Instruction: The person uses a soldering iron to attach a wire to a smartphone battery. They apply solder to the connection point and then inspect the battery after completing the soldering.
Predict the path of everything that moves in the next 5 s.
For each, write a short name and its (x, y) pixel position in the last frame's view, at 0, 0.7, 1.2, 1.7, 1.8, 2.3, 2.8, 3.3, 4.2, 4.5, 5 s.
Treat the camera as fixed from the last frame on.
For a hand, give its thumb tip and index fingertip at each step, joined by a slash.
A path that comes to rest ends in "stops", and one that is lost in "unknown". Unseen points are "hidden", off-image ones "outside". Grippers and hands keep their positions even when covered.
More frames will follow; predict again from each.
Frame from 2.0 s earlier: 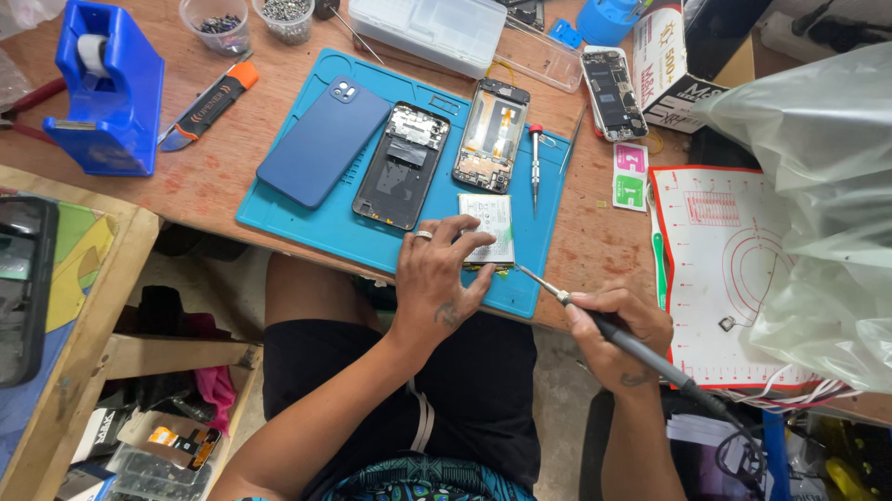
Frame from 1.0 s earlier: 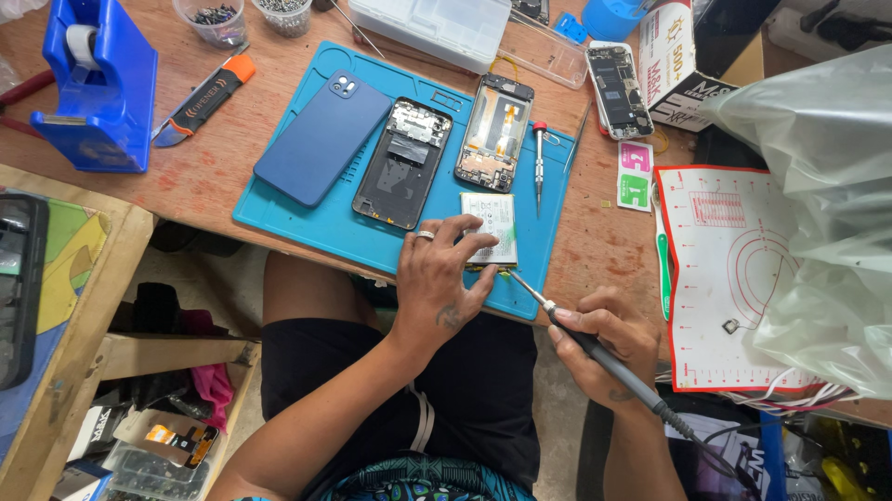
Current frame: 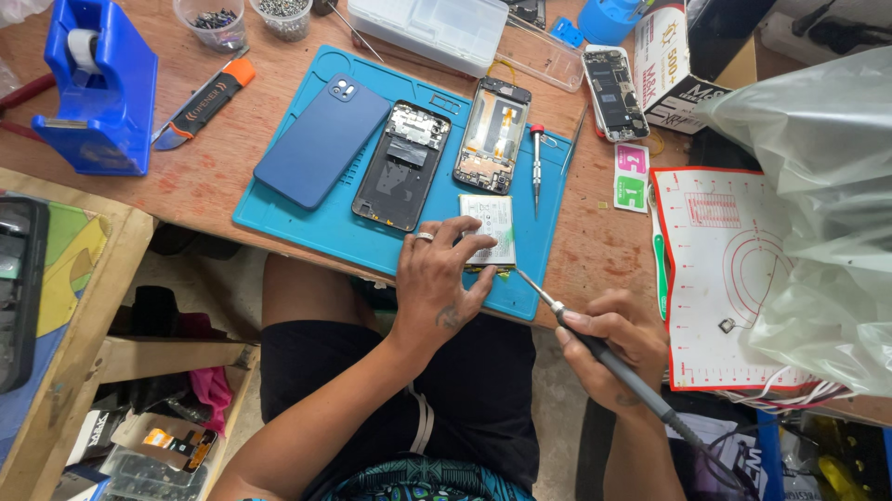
grey soldering iron: (608, 356) (594, 355) (611, 347) (657, 303) (663, 300) (724, 326) (742, 336) (697, 321) (543, 292) (541, 299) (530, 328)
metal tweezers: (574, 139) (574, 139) (574, 139) (574, 139) (574, 139) (574, 139) (574, 139) (574, 139) (574, 139) (576, 134) (610, 201)
right hand: (565, 331)/(570, 316) (553, 330)/(557, 316) (560, 321)/(564, 309) (672, 297)/(668, 297) (675, 293)/(665, 294) (740, 325)/(730, 333) (767, 331)/(737, 336) (728, 334)/(705, 314) (673, 300)/(667, 301) (572, 138)/(588, 146) (618, 217)/(621, 210)

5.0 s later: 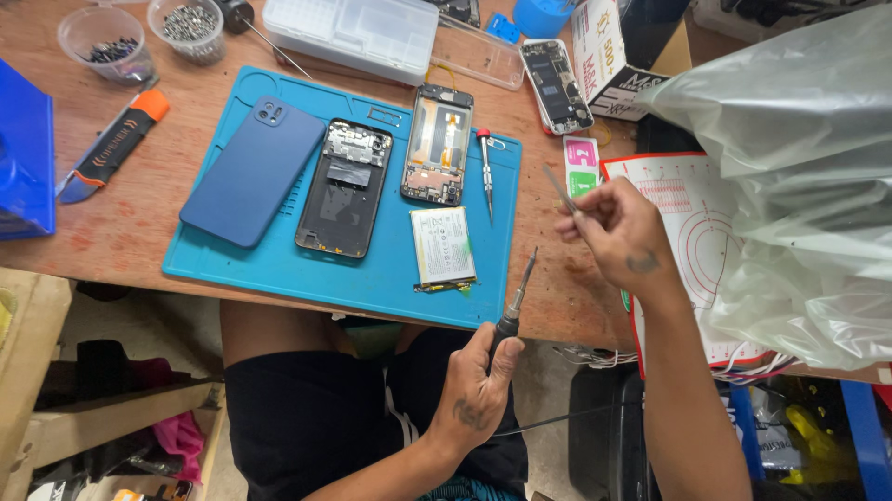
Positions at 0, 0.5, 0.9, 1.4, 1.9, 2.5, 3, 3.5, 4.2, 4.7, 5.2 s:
grey soldering iron: (502, 338) (499, 362) (499, 369) (495, 364) (493, 359) (485, 350) (483, 356) (486, 358) (489, 352) (486, 358) (558, 349)
metal tweezers: (566, 199) (560, 274) (571, 260) (580, 268) (580, 262) (554, 269) (556, 268) (561, 260) (537, 276) (562, 248) (569, 259)
left hand: (518, 339)/(523, 345) (512, 362)/(501, 384) (510, 372)/(499, 396) (506, 366)/(501, 394) (506, 358)/(503, 381) (475, 340)/(495, 378) (483, 346)/(493, 375) (481, 350)/(494, 384) (483, 351)/(495, 384) (472, 344)/(501, 377) (570, 364)/(566, 348)
right hand: (576, 214)/(577, 206) (570, 272)/(573, 264) (577, 264)/(578, 258) (583, 270)/(584, 264) (587, 261)/(589, 256) (557, 279)/(557, 271) (555, 278)/(560, 269) (557, 271)/(560, 262) (548, 280)/(551, 273) (558, 249)/(564, 239) (538, 448)/(534, 410)

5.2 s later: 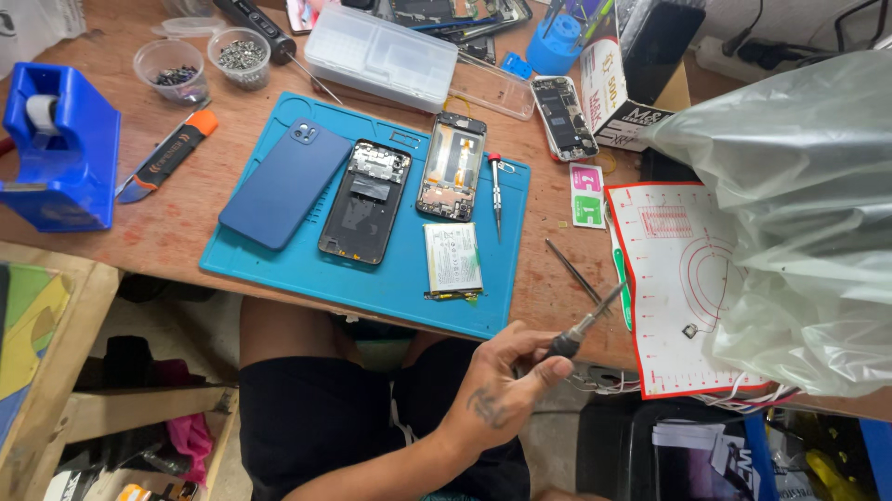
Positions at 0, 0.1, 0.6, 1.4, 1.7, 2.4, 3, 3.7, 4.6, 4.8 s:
grey soldering iron: (560, 348) (573, 350) (592, 323) (597, 335) (594, 333) (586, 342) (585, 343) (585, 343) (604, 321) (611, 307)
left hand: (571, 362)/(569, 349) (588, 370)/(584, 350) (603, 344)/(599, 325) (456, 315)/(462, 289) (457, 320)/(461, 292) (460, 320)/(465, 294) (459, 320)/(463, 294) (458, 321)/(463, 294) (454, 321)/(461, 298) (451, 319)/(459, 295)
right hand: (539, 444)/(536, 409) (529, 428)/(528, 389) (631, 366)/(614, 315) (570, 326)/(574, 309) (562, 320)/(576, 315) (554, 333)/(569, 328) (550, 340)/(563, 330) (549, 338)/(562, 331) (584, 324)/(597, 305) (605, 311)/(604, 284)

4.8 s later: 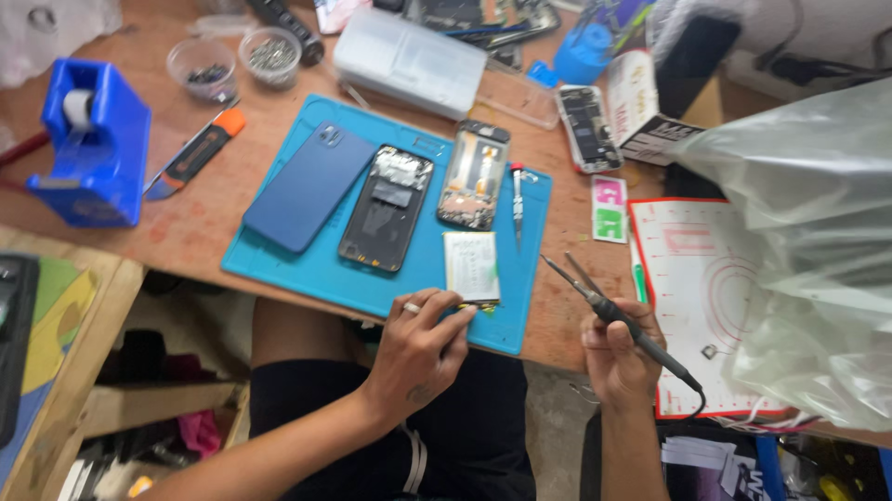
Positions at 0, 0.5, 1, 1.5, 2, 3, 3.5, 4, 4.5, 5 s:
grey soldering iron: (627, 326) (639, 323) (642, 320) (638, 327) (649, 333) (605, 329) (601, 340) (608, 338) (556, 344) (623, 341)
spool of solder wire: hidden hidden hidden hidden hidden (481, 335) (443, 342) (442, 342) (455, 340) (448, 311)
left hand: (464, 331)/(472, 307) (502, 282)/(504, 251) outside outside unknown
right hand: (620, 329)/(620, 302) (629, 310)/(632, 297) (633, 313)/(644, 303) (628, 316)/(638, 305) (644, 331)/(656, 307) (561, 316)/(593, 306) (560, 337)/(596, 322) (564, 330)/(602, 322) (513, 341)/(541, 329) (620, 345)/(611, 301)

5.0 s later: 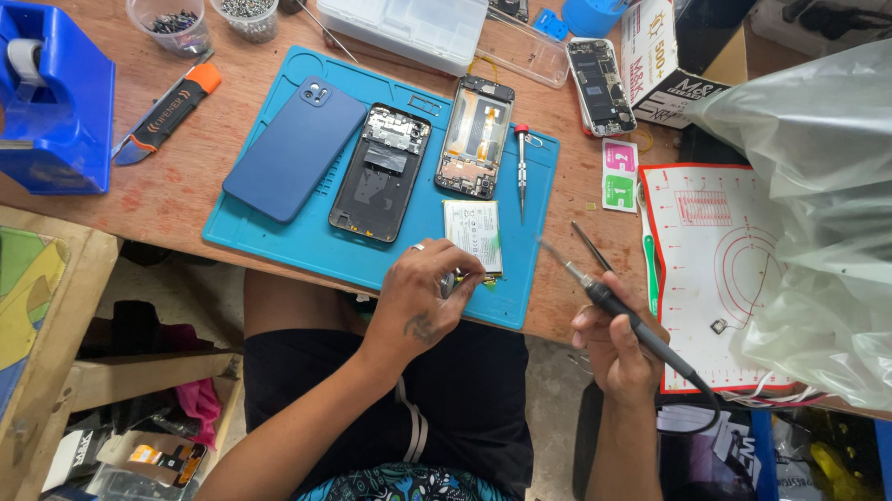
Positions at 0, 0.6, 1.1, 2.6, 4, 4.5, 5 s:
grey soldering iron: (627, 317) (622, 318) (617, 320) (624, 317) (617, 316) (610, 323) (603, 336)
right hand: (624, 321)/(615, 276) (591, 304)/(605, 299) (587, 303)/(601, 305) (597, 291)/(614, 304) (587, 289)/(600, 304) (581, 295)/(596, 316) (562, 306)/(584, 318)

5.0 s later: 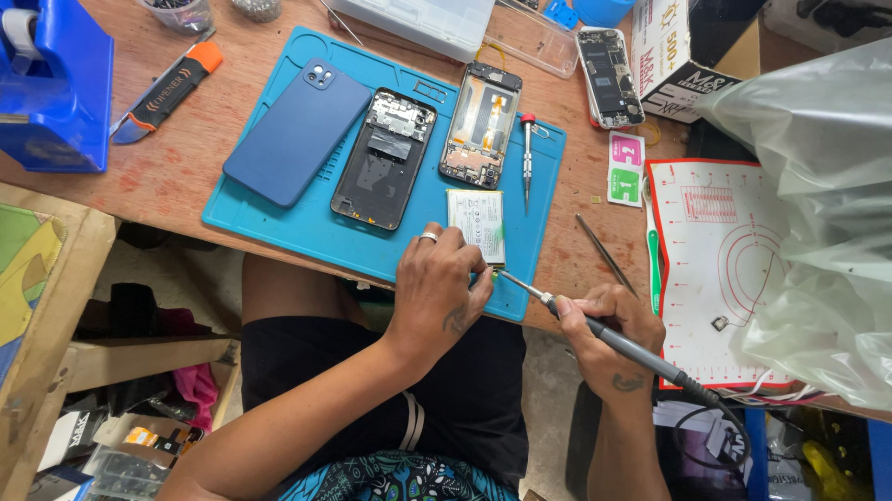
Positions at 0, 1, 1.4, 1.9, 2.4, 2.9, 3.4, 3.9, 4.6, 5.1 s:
grey soldering iron: (604, 331) (611, 322) (611, 322) (614, 322) (617, 322) (616, 321) (615, 318) (618, 319) (613, 318) (614, 310)
right hand: (562, 300)/(584, 312) (584, 293)/(598, 309) (584, 293)/(598, 309) (587, 293)/(603, 310) (591, 293)/(606, 309) (586, 292)/(604, 307) (587, 290)/(604, 304) (591, 291)/(609, 306) (582, 292)/(600, 304) (578, 282)/(596, 299)

